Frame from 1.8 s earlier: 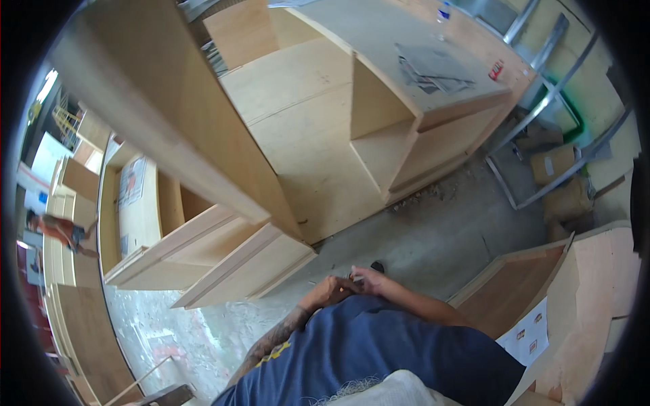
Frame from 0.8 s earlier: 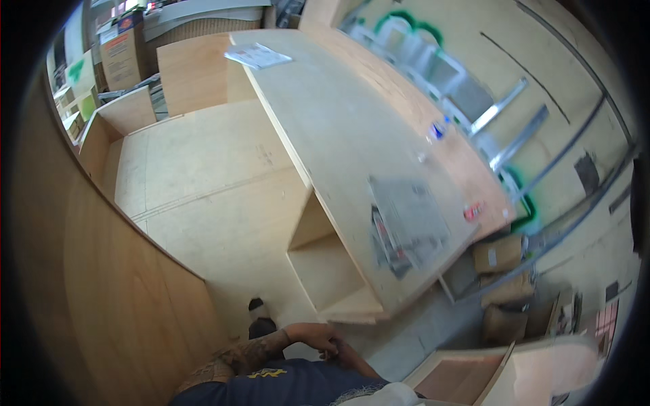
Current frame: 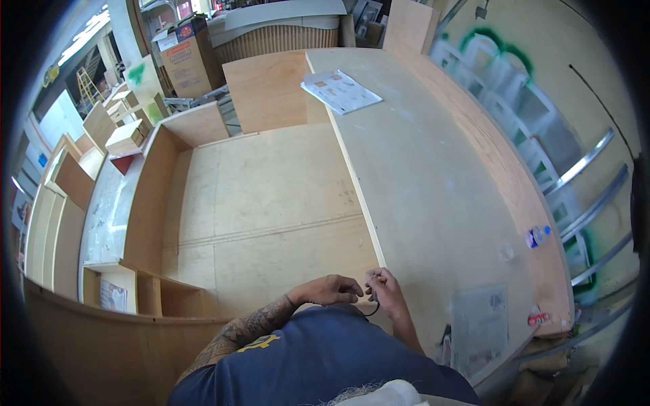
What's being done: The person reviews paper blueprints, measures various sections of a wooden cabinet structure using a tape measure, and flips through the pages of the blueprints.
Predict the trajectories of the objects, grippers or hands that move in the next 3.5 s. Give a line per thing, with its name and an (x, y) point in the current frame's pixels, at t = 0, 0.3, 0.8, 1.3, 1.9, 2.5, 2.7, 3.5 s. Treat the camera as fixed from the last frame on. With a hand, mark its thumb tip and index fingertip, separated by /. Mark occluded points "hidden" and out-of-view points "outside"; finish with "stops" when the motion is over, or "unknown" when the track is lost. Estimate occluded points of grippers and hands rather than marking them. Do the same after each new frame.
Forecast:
white paper blueprints: (341, 91) (341, 91) (341, 91) (341, 91) (339, 89) (282, 72) (258, 75) (251, 39)
tape measure with yellow blade: (377, 281) (374, 201) (360, 156) (358, 121) (387, 108) (374, 109) (374, 109) hidden
left hand: (355, 296)/(359, 292) (309, 249)/(307, 247) (247, 269)/(246, 273) (268, 134)/(270, 140) (315, 91)/(316, 96) (253, 89)/(256, 91) (232, 98)/(235, 100) (234, 71)/(234, 71)
right hand: (369, 274)/(369, 273) (363, 198)/(368, 198) (352, 156)/(359, 156) (352, 121)/(358, 126) (385, 111)/(395, 114) (342, 89)/(352, 89) (296, 79)/(293, 85) (278, 47)/(276, 47)

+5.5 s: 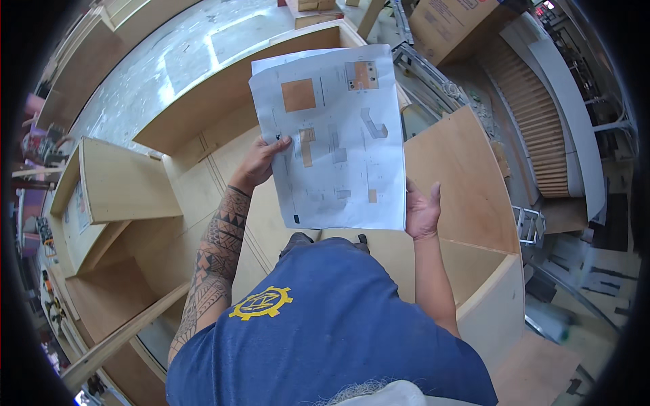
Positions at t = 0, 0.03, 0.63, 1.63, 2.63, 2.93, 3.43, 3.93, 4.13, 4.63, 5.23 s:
white paper blueprints: (333, 140) (335, 139) (378, 125) (383, 141) (421, 141) (427, 142) (431, 144) (430, 145) (431, 144) (441, 159) (445, 287)
left hand: (286, 137)/(294, 134) (288, 135)/(296, 133) (312, 100)/(312, 86) (316, 145)/(320, 138) (368, 138)/(374, 124) unknown
right hand: (439, 182)/(396, 172) (441, 179)/(397, 169) (418, 149)/(408, 138) (437, 183)/(432, 167) (477, 166)/(472, 146) (488, 170)/(485, 149) (499, 176)/(496, 153) (499, 176)/(497, 153) (496, 176)/(496, 155) (495, 200)/(500, 179) (441, 329)/(448, 328)

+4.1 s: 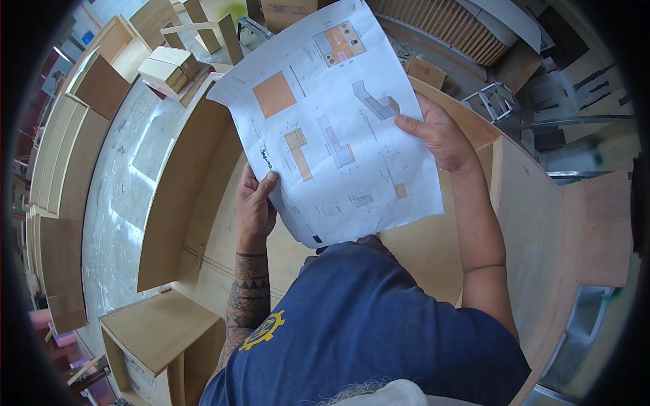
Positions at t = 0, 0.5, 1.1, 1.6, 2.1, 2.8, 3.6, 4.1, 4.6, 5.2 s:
white paper blueprints: (331, 127) (348, 132) (448, 225) (447, 249) stops
tape measure with yellow blade: hidden (432, 359) (432, 359) (432, 359) (427, 358) (265, 183) (287, 134) (263, 118) (250, 102) (264, 107)
left hand: (274, 169)/(270, 151) (268, 175)/(272, 155) (258, 219)/(267, 218) (318, 234)/(318, 231) (292, 232)/(291, 230) (264, 179)/(272, 178) (173, 129)/(176, 128) (218, 146)/(223, 152) (177, 167)/(178, 172) (181, 153)/(182, 158)
right hand: (397, 113)/(385, 92) (414, 133)/(407, 108) (470, 262)/(477, 255) (467, 309)/(474, 315) (434, 348)/(437, 355) (275, 192)/(285, 185) (293, 145)/(294, 142) (262, 124)/(266, 125) (251, 106)/(255, 107) (265, 115)/(268, 112)

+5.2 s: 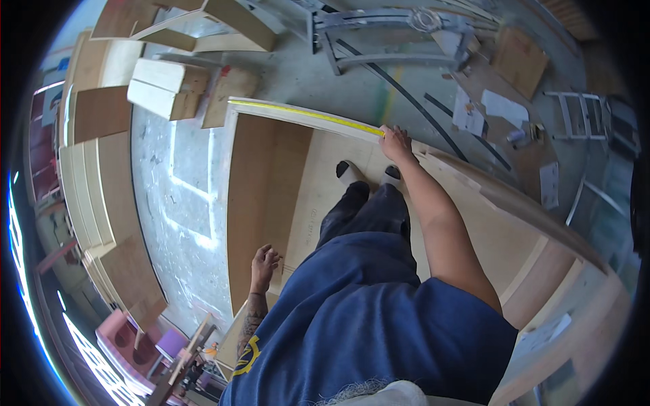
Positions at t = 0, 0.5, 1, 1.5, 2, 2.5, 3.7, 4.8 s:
tape measure with yellow blade: (389, 136) (419, 150) (416, 150) (417, 150) (406, 164) (418, 240) (529, 368) (539, 351)
left hand: (272, 248)/(272, 244) (281, 257)/(277, 252) (284, 257)/(281, 252) (289, 258)/(285, 253) (311, 259)/(307, 253) (320, 258)/(316, 251) (508, 321)/(505, 313) (518, 315)/(517, 311)
right hand: (384, 136)/(386, 127) (412, 154)/(413, 145) (409, 153)/(411, 145) (409, 153)/(410, 143) (398, 158)/(398, 156) (407, 231)/(411, 225) (530, 356)/(530, 353) (541, 340)/(540, 338)

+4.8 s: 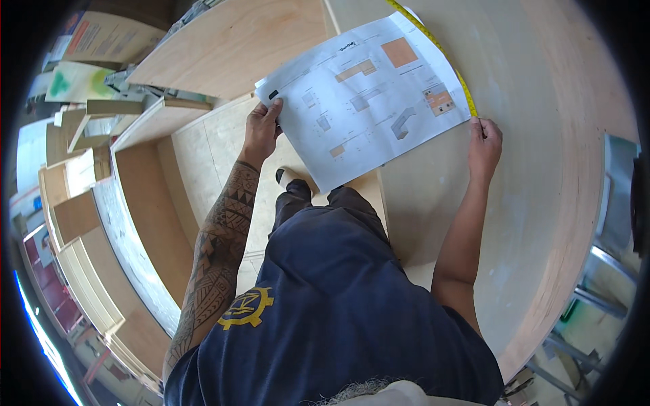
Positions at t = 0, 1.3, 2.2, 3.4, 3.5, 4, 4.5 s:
white paper blueprints: (366, 98) (357, 107) (355, 108) (340, 101) (342, 100) (343, 100) (333, 95)
tape measure with yellow blade: (480, 128) (474, 108) (472, 105) (433, 89) (430, 88) (426, 89) (434, 92)
left hand: (280, 97)/(287, 96) (278, 115)/(286, 113) (275, 121)/(282, 117) (281, 159)/(290, 160) (283, 160)/(292, 161) (284, 161)/(294, 163) (292, 170)/(302, 167)
right hand: (475, 115)/(477, 119) (466, 93)/(470, 95) (464, 89)/(468, 92) (423, 74)/(428, 80) (422, 74)/(428, 79) (418, 75)/(422, 81) (422, 79)/(431, 82)

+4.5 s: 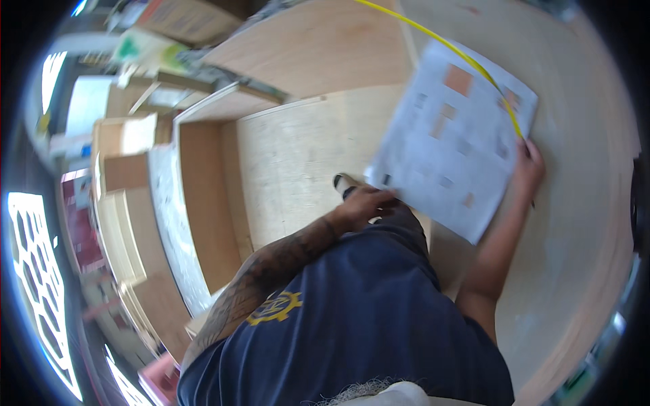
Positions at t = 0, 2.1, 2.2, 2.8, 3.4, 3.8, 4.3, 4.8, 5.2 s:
white paper blueprints: (454, 139) (451, 123) stops
tape measure with yellow blade: (526, 149) (524, 164) (524, 164) (521, 164) (521, 167) (522, 169) (521, 171) (518, 165) (514, 161)
left hand: (394, 199)/(401, 196) (371, 154)/(379, 157) (372, 154)/(379, 157) (373, 155)/(379, 157) (375, 155)/(382, 157) (378, 151)/(384, 152) (377, 145)/(385, 145) (387, 145)/(391, 144) (389, 142)/(394, 140)
right hand: (520, 135)/(525, 137) (520, 154)/(523, 158) (520, 154)/(522, 158) (516, 154)/(519, 157) (517, 157)/(520, 162) (517, 159)/(521, 163) (519, 160)/(523, 163) (513, 153)/(513, 160) (509, 146)/(507, 153)

